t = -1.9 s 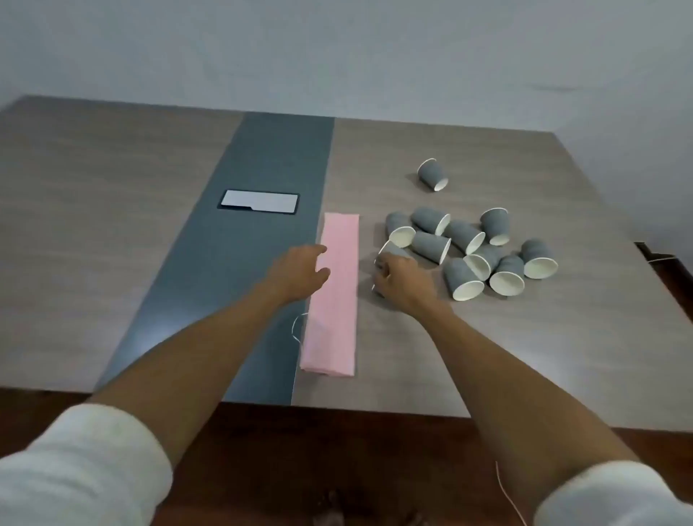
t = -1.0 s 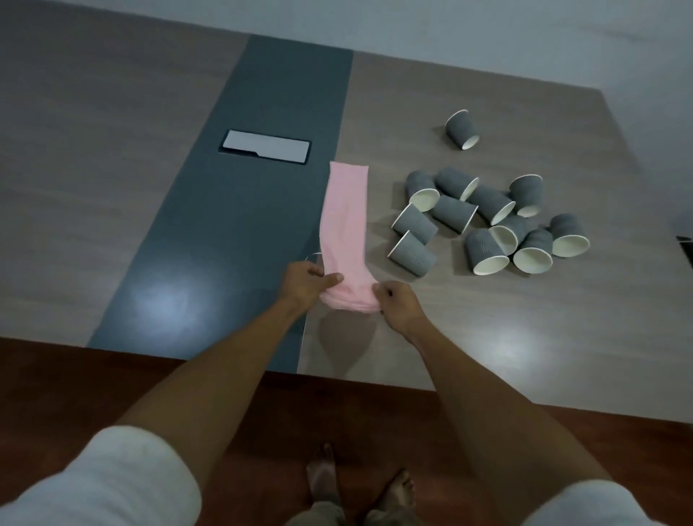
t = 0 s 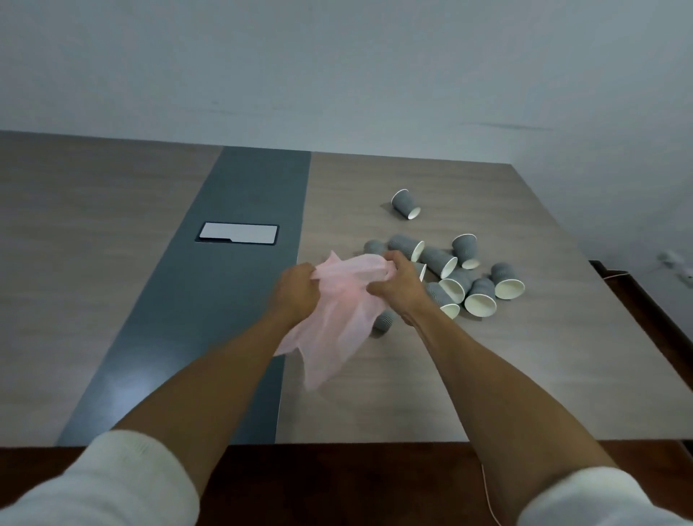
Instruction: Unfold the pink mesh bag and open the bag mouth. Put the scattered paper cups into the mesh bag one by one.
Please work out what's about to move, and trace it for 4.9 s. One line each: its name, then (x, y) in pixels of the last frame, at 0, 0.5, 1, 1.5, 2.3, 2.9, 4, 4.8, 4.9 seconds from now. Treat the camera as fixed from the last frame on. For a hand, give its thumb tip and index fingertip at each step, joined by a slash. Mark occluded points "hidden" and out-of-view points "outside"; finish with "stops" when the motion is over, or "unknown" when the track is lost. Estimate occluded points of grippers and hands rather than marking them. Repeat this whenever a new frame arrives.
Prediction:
pink mesh bag: (339, 309) (350, 303) (356, 298) (377, 294) (337, 268) (325, 261) (330, 257) stops
gray paper cup: (378, 286) (378, 286) (378, 286) (378, 286) (378, 286) (378, 286) (390, 290) (316, 279) (319, 274)
left hand: (310, 279)/(313, 282) (285, 260)/(293, 278) (269, 258)/(288, 259) (368, 233)/(321, 188) (290, 216)/(291, 212) (281, 248)/(288, 240) (302, 266)/(284, 225) (306, 275)/(278, 234) (324, 273)/(284, 238)
right hand: (370, 289)/(377, 266) (423, 281)/(420, 285) (453, 289)/(435, 288) (442, 269)/(418, 267) (400, 278)/(418, 251) (373, 263)/(362, 222) (388, 282)/(386, 280) (328, 282)/(319, 272) (333, 281)/(321, 268)

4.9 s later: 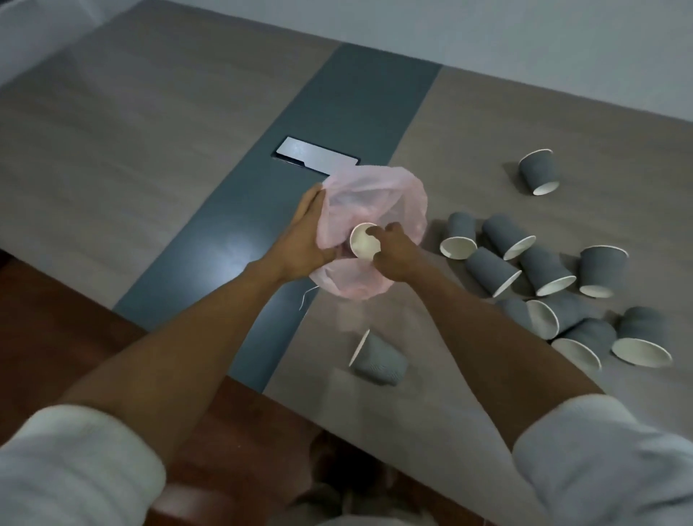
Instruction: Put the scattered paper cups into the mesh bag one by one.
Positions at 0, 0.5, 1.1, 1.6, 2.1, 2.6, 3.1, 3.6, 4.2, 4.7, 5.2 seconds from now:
pink mesh bag: (370, 226) (367, 248) (362, 236) (370, 220) (379, 241) (388, 241) (384, 243) (385, 243) (387, 237) (385, 232) (405, 214)
gray paper cup: (366, 241) (353, 271) (339, 257) (348, 250) (397, 256) (409, 258) (406, 263) (405, 266) (408, 265) (405, 263) (393, 227)
gray paper cup: (378, 358) (369, 397) (373, 243) (354, 219) (394, 230) (406, 234) (406, 243) (403, 236) (405, 239) (402, 234) (416, 220)
gray paper cup: (459, 235) (459, 235) (459, 235) (459, 235) (459, 235) (460, 225) (400, 212) (373, 239) (376, 236) (371, 235) (418, 248)
gray paper cup: (493, 272) (493, 272) (493, 272) (493, 272) (493, 272) (493, 272) (489, 271) (484, 270) (413, 209) (375, 205) (382, 204)
left hand: (354, 252)/(327, 189) (341, 285)/(325, 222) (331, 267)/(320, 200) (352, 241)/(337, 169) (357, 230)/(348, 168) (342, 206)/(354, 194) (333, 209)/(351, 161) (332, 217)/(349, 166) (337, 200)/(361, 153) (340, 196)/(360, 149) (344, 192)/(355, 146)
right hand: (379, 255)/(374, 234) (355, 382)/(343, 381) (395, 229)/(389, 231) (357, 240)/(354, 241) (409, 225)/(411, 233) (473, 236)/(472, 224) (417, 216)/(416, 214) (491, 260)/(503, 256) (431, 212)/(439, 193) (450, 232)/(464, 227) (468, 217)/(469, 222)

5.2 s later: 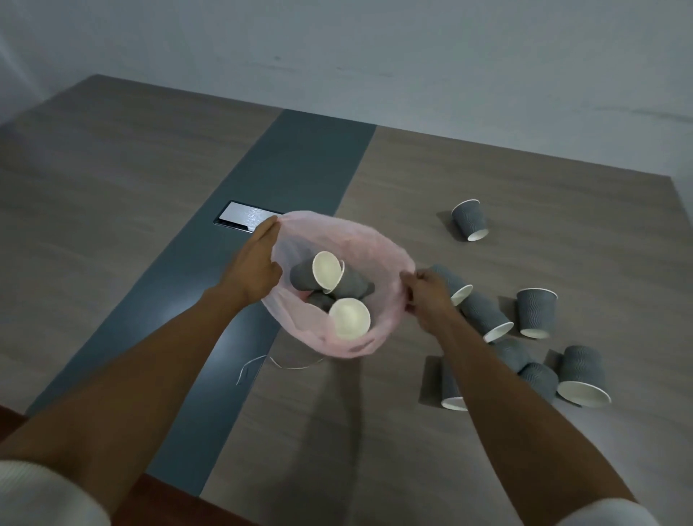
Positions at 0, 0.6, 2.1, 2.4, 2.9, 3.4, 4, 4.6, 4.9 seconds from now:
pink mesh bag: (338, 282) (388, 275) (392, 287) (392, 287) (385, 283) (381, 281) (394, 269) (428, 289) (426, 288)
gray paper cup: (321, 302) (379, 290) (380, 302) (380, 303) (371, 300) hidden hidden hidden hidden
gray paper cup: (353, 283) (409, 266) (411, 272) (411, 272) (406, 269) (401, 265) (413, 257) (430, 265) (428, 265)
gray paper cup: (350, 318) (409, 293) (412, 299) (412, 300) (406, 298) (398, 294) (418, 288) (460, 292) (457, 288)
gray paper cup: (316, 272) (370, 268) (376, 271) (375, 272) (365, 270) (380, 264) (390, 257) (396, 283) (394, 284)
gray paper cup: (453, 285) (453, 285) (336, 283) (337, 284) (339, 286) (335, 288) (355, 289) (376, 317) (376, 317)
gray paper cup: (453, 385) (453, 385) (471, 390) (463, 382) (401, 266) (363, 286) (386, 277) (437, 305) (435, 305)
left hand: (273, 266)/(280, 220) (326, 279)/(324, 229) (364, 312)/(328, 245) (351, 299)/(335, 242) (346, 314)/(330, 239) (325, 260)/(320, 240) (342, 236)/(346, 213) (371, 290)/(360, 260) (372, 288)/(355, 257)
right hand: (401, 278)/(401, 283) (474, 290)/(476, 259) (466, 405)/(447, 346) (452, 361)/(441, 349) (423, 271)/(415, 272) (424, 292)/(439, 302) (469, 271)/(472, 263) (522, 290)/(515, 277) (509, 327)/(499, 313)

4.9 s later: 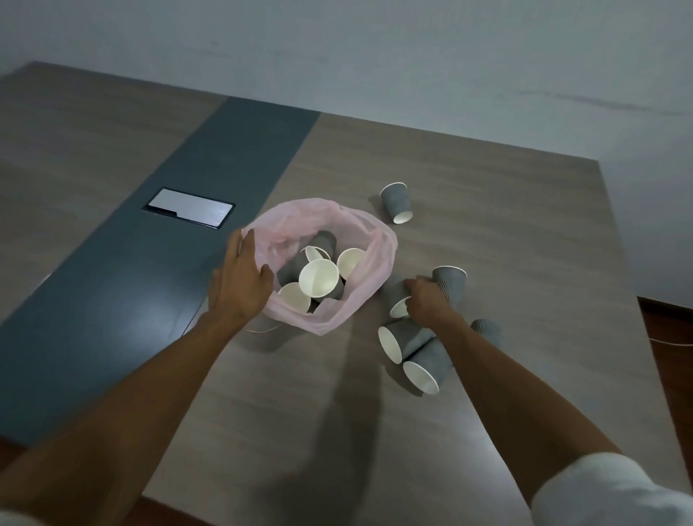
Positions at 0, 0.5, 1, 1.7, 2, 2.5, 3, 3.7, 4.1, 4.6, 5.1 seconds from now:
pink mesh bag: (323, 265) (319, 261) (314, 259) (316, 264) (319, 259) (315, 263) (313, 265) (308, 265) (313, 265) (387, 238) (400, 271)
gray paper cup: (324, 242) (316, 241) (308, 239) (320, 237) (317, 236) hidden hidden hidden hidden hidden hidden
gray paper cup: (351, 264) (345, 260) (338, 258) (346, 257) (345, 255) (340, 255) (336, 259) hidden hidden hidden hidden
gray paper cup: (293, 297) (291, 291) (282, 287) (287, 289) (288, 285) (282, 287) (278, 294) hidden hidden hidden hidden
gray paper cup: (319, 279) (318, 278) (309, 282) (310, 285) (311, 285) (308, 291) (303, 296) (305, 296) (306, 301) (392, 274) (401, 311)
gray paper cup: (397, 297) (372, 201) (271, 255) (280, 259) (284, 254) (282, 253) (278, 259) (272, 253) (273, 253) (334, 236) (346, 260)
gray paper cup: (450, 283) (450, 283) (450, 283) (446, 273) (375, 192) (330, 225) (326, 228) (327, 222) (324, 222) (381, 207) (407, 238)
gray paper cup: (404, 338) (404, 338) (404, 338) (404, 338) (404, 338) (404, 338) (396, 340) (320, 253) (311, 261) (389, 242) (403, 279)
gray paper cup: (486, 331) (486, 331) (486, 331) (486, 331) (486, 331) (486, 331) (486, 331) (486, 331) (486, 331) (486, 331) (488, 359)
left hand: (265, 265)/(249, 235) (257, 261)/(254, 226) (247, 235)/(254, 222) (257, 230)/(271, 205) (261, 222)/(272, 192) (275, 228)/(277, 196) (270, 235)/(269, 207) (262, 238)/(270, 201) (261, 238)/(265, 203) (313, 227)/(308, 180) (335, 267)/(326, 223)
right hand: (413, 303)/(409, 290) (400, 219)/(394, 212) (403, 244)/(394, 234) (449, 258)/(451, 263) (392, 187)/(390, 189) (379, 233)/(374, 236) (395, 332)/(409, 319) (353, 238)/(347, 239) (372, 271)/(370, 279) (479, 221)/(473, 236) (472, 342)/(478, 303)

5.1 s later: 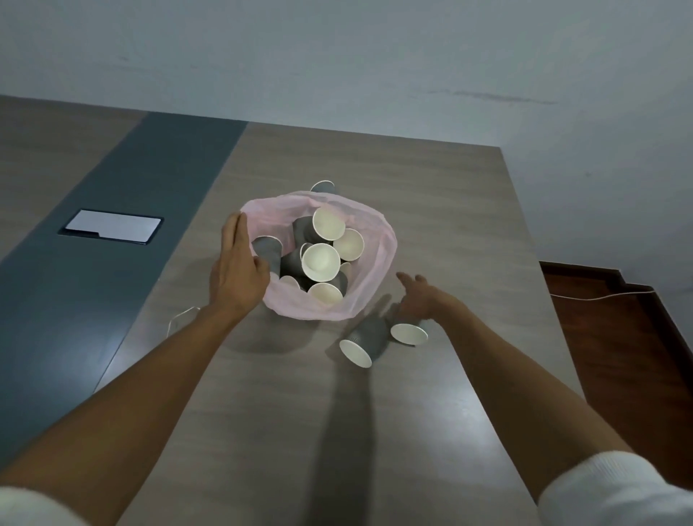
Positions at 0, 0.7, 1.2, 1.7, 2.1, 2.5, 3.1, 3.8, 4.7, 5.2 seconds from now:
pink mesh bag: (319, 256) (315, 261) (311, 257) (306, 262) (297, 257) (288, 254) (242, 238) (229, 204) (230, 209) (223, 210)
gray paper cup: (326, 293) (323, 294) (319, 293) (314, 296) (308, 291) (299, 285) (277, 259) (254, 231) (266, 236) (255, 236)
gray paper cup: (325, 226) (319, 225) (315, 225) (310, 227) (302, 225) (305, 221) (268, 197) (228, 172) (234, 175) hidden
gray paper cup: (321, 262) (317, 263) (314, 262) (307, 265) (301, 261) (295, 254) (251, 232) (231, 209) (240, 215) (230, 214)
gray paper cup: (409, 324) (337, 200) (267, 253) (255, 260) (242, 255) (233, 256) (189, 232) (185, 204) (196, 206) (183, 213)
gray paper cup: (365, 341) (365, 341) (365, 341) (366, 341) (357, 244) (278, 223) (228, 203) (209, 185) (216, 195) (199, 196)
gray paper cup: (323, 188) (323, 188) (323, 188) (323, 188) (323, 188) (323, 188) (323, 188) (323, 188) (259, 135) (222, 184)
left hand: (257, 259)/(242, 219) (257, 260)/(243, 219) (256, 256)/(244, 215) (249, 268)/(243, 226) (247, 262)/(238, 218) (233, 263)/(226, 218) (183, 226)/(163, 180) (195, 236)/(161, 194) (215, 244)/(182, 204) (201, 244)/(169, 209)
right hand: (396, 313)/(401, 278) (370, 212)/(363, 212) (347, 281)/(351, 295) (374, 341)/(376, 327) (373, 246)/(367, 245) (328, 234)/(345, 219) (311, 207)/(306, 219) (316, 197)/(305, 201) (275, 156)/(282, 139) (269, 196)/(278, 171)

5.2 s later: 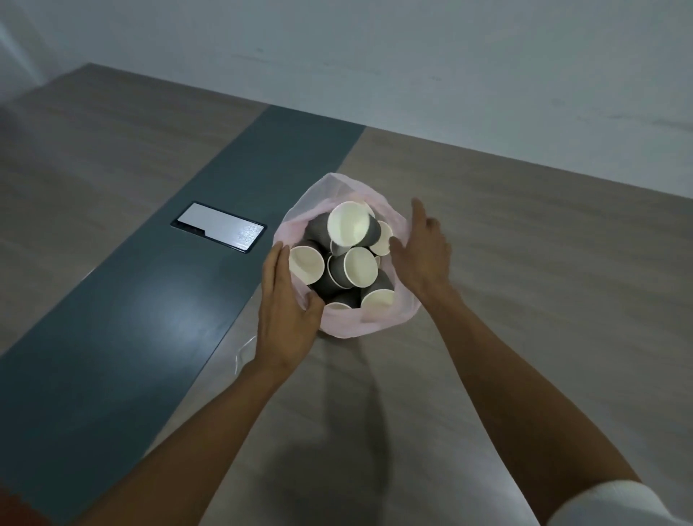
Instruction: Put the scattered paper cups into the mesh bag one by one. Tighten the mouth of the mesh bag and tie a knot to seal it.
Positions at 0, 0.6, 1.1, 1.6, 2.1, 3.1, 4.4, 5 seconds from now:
pink mesh bag: (346, 257) (352, 282) (388, 414) (477, 469) (487, 446) (450, 456) (429, 489) (406, 479)
gray paper cup: (306, 265) (297, 277) hidden hidden hidden hidden hidden hidden
gray paper cup: (352, 226) (392, 290) hidden hidden hidden hidden hidden hidden
left hand: (312, 293)/(287, 247) (273, 256)/(261, 261) (248, 251)/(262, 262) (316, 290)/(324, 287) (309, 278)/(314, 292) (329, 262)/(316, 278) (445, 417)/(414, 420) (440, 425)/(420, 438)
right hand: (397, 240)/(414, 209) (488, 225)/(462, 235) outside outside outside outside (472, 420)/(462, 434) (465, 456)/(477, 458)

